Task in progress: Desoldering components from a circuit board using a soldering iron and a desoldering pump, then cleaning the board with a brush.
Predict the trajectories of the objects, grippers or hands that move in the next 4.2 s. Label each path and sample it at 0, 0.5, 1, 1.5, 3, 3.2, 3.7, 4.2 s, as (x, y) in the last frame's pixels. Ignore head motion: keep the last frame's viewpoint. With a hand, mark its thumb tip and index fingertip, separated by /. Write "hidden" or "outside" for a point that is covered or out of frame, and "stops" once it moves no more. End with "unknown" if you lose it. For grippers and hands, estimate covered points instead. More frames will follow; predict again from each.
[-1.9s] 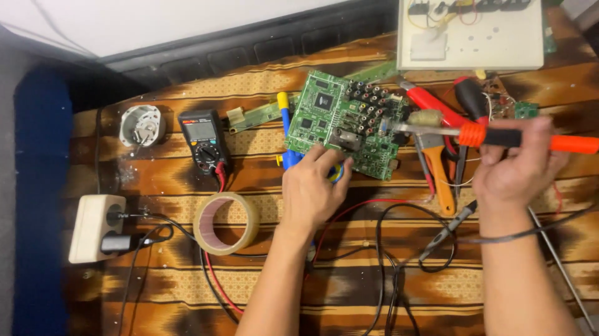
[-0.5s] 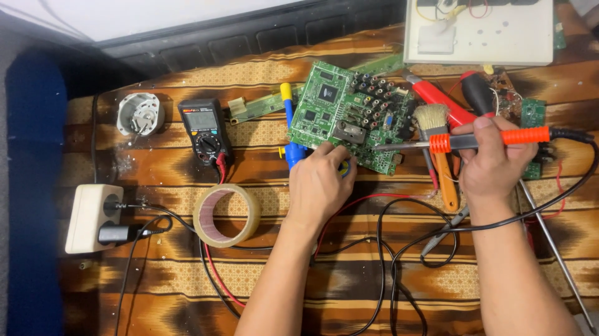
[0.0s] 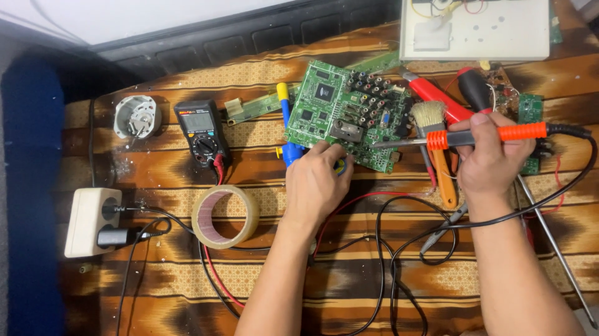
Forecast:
right hand: (479, 117)/(457, 125) (478, 118)/(456, 126) (478, 119)/(453, 127) (477, 119)/(453, 126) (492, 115)/(469, 128) (488, 115)/(465, 128) stops

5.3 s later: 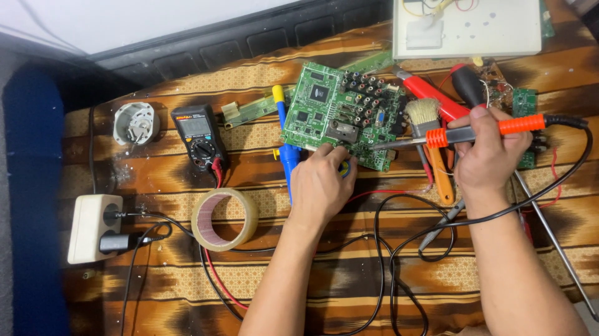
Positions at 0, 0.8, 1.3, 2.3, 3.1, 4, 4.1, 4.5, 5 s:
orange and black soldering iron: (459, 134) (457, 133) (456, 131) (476, 128) (507, 125) (446, 143) (435, 130) (490, 186) (443, 214)
large green circuit board: (343, 115) (343, 115) (343, 115) (343, 115) (356, 121) (343, 104) (345, 109) (348, 127) (354, 123)
blue and yellow solder spool: (343, 169) (344, 169) (344, 170) (268, 138) (246, 149) stops
left hand: (353, 159)/(343, 164) (352, 159)/(343, 165) (354, 161)/(346, 165) (274, 134)/(249, 123) (354, 164)/(339, 122) (356, 150)/(319, 114) (364, 157)/(326, 119) (374, 179)/(352, 147) (369, 170)/(353, 128)
right hand: (478, 111)/(455, 122) (477, 110)/(455, 119) (474, 109)/(458, 119) (502, 103)/(474, 127) (555, 112)/(511, 120) (433, 182)/(429, 150) (410, 163)/(417, 136) (495, 217)/(501, 175) (457, 235)/(451, 208)

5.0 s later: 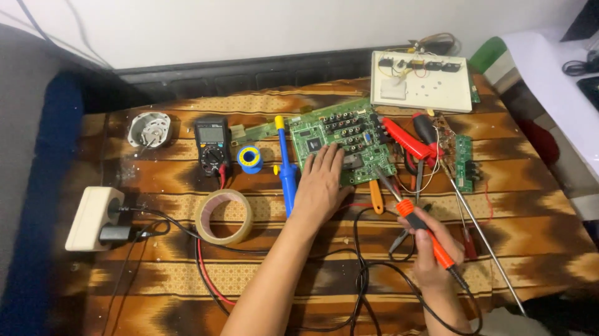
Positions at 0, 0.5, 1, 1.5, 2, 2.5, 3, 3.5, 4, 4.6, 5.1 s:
right hand: (422, 232)/(417, 212) (417, 230)/(414, 210) (411, 225)/(405, 211) (412, 224)/(405, 209) (415, 225)/(408, 210) (413, 224)/(406, 209) (415, 224)/(409, 209) (415, 225)/(409, 210) (414, 224)/(409, 211) (415, 224)/(409, 209) (409, 230)/(407, 212)

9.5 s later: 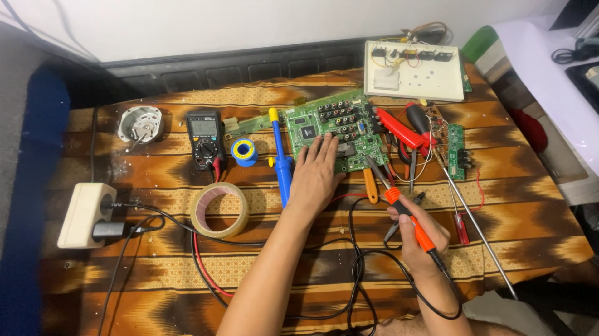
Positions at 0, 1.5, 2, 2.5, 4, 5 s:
orange and black soldering iron: (398, 203) (394, 204) (395, 204) (396, 205) (409, 199) (409, 199)
right hand: (404, 217)/(402, 199) (395, 212)/(396, 200) (396, 212)/(396, 200) (397, 212)/(397, 199) (420, 203)/(413, 192) (419, 203)/(415, 191)

